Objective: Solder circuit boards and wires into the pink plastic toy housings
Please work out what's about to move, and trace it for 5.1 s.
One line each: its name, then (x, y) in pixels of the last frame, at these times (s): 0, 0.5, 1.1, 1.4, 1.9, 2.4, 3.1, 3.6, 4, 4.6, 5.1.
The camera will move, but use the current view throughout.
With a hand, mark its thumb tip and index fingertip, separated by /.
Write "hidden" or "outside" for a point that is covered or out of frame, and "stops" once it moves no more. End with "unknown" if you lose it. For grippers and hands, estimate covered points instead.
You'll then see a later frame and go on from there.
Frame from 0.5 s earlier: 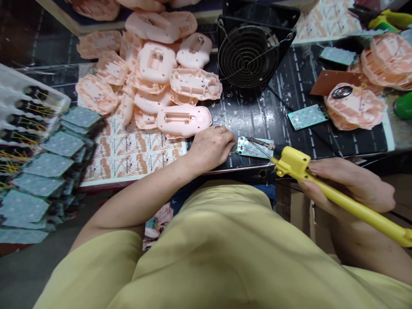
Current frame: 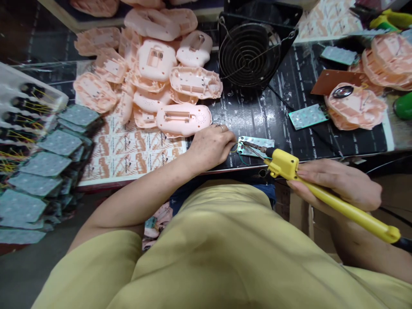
yellow soldering gun: (306, 183) (301, 182) (304, 186) (300, 187) (310, 186) (304, 187) (305, 189) (297, 186) (332, 170) (281, 134) (282, 136)
left hand: (232, 141)/(230, 143) (230, 141)/(230, 144) (228, 141)/(229, 143) (226, 142)/(230, 142) (227, 142)/(229, 142) (230, 141)/(229, 143) (229, 139)/(230, 144) (229, 140)/(230, 144) (232, 141)/(228, 144) (231, 148)/(227, 149) (230, 149)/(226, 151)
right hand: (287, 180)/(292, 180) (284, 183)/(287, 181) (285, 187)/(289, 185) (281, 187)/(289, 186) (291, 186)/(294, 179) (288, 187)/(297, 171) (289, 187)/(294, 171) (283, 186)/(285, 167) (306, 182)/(341, 152) (255, 152)/(260, 142) (257, 153)/(261, 143)

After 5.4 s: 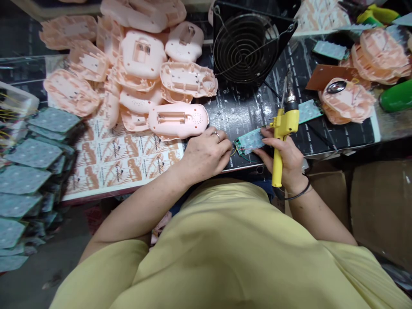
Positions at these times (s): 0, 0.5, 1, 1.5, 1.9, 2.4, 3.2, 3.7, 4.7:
yellow soldering gun: (283, 133) (286, 125) (283, 124) (288, 125) (286, 124) (287, 125) (283, 124) stops
left hand: (228, 150)/(225, 151) (233, 146)/(232, 140) (230, 140)/(232, 131) (235, 143)/(244, 140) (234, 144)/(242, 145) (235, 146)/(239, 145) (234, 145)/(238, 145) (230, 146)/(241, 143) (231, 142)/(240, 143)
right hand: (255, 152)/(262, 142) (250, 154)/(264, 136) (247, 157)/(263, 141) (249, 155)/(265, 140) (248, 156)/(263, 139) (250, 153)/(264, 140) (250, 154)/(262, 139) stops

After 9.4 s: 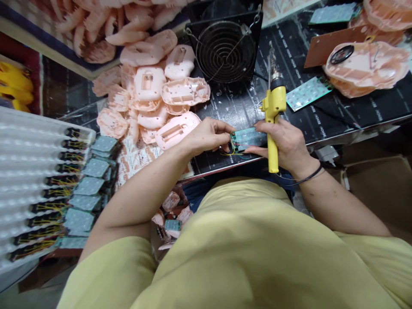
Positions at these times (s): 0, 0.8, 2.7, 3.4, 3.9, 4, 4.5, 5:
yellow soldering gun: (274, 112) (272, 116) (315, 159) (296, 171) (295, 175) (300, 174) (288, 177) (293, 177)
left hand: (229, 140)/(241, 137) (229, 141)/(232, 138) (225, 137)/(226, 139) stops
right hand: (247, 150)/(254, 130) (246, 149)/(253, 130) (304, 162)/(313, 136) (282, 171)/(279, 169) (281, 173)/(277, 171) (283, 172)/(280, 172) (276, 176)/(271, 174) (279, 174)/(272, 175)

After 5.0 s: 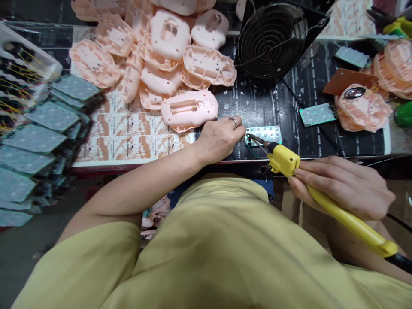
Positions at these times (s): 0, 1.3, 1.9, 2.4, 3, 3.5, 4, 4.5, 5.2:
yellow soldering gun: (306, 183) (314, 184) (309, 184) (334, 152) (299, 126) (289, 123) (298, 127) (280, 130) (280, 129)
left hand: (235, 132)/(236, 134) (236, 132)/(237, 133) (235, 132)/(237, 134) (241, 132)/(238, 133) (245, 134)/(246, 135) (247, 137)/(245, 139) (245, 133)/(245, 134) stops
right hand: (287, 178)/(290, 177) (295, 179)/(295, 177) (290, 182)/(294, 176) (300, 164)/(317, 142) (260, 146)/(276, 131) (256, 138)/(268, 129) (267, 140)/(272, 131) (255, 142)/(254, 134) (259, 142)/(257, 133)

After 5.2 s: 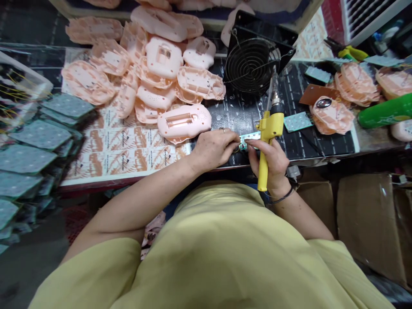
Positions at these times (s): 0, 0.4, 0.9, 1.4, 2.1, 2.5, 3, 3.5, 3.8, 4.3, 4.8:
yellow soldering gun: (268, 136) (283, 138) (291, 142) (315, 180) (290, 177) (291, 178) (293, 180) (289, 176) (292, 174) (311, 168) (304, 168)
left hand: (237, 143)/(238, 143) (237, 137)/(237, 140) (237, 135)/(236, 140) (233, 135)/(233, 136) (235, 136)/(232, 137) (235, 135)/(233, 137) (235, 137)/(232, 137) (235, 136)/(232, 137) (235, 136)/(232, 137) stops
right hand: (251, 149)/(249, 141) (259, 147)/(262, 142) (263, 152)/(269, 147) (299, 184)/(318, 164) (281, 177)/(294, 162) (281, 178)/(295, 163) (283, 179)/(296, 164) (280, 178)/(292, 163) (283, 174)/(298, 159) (301, 167)/(322, 150) (291, 171)/(310, 162)

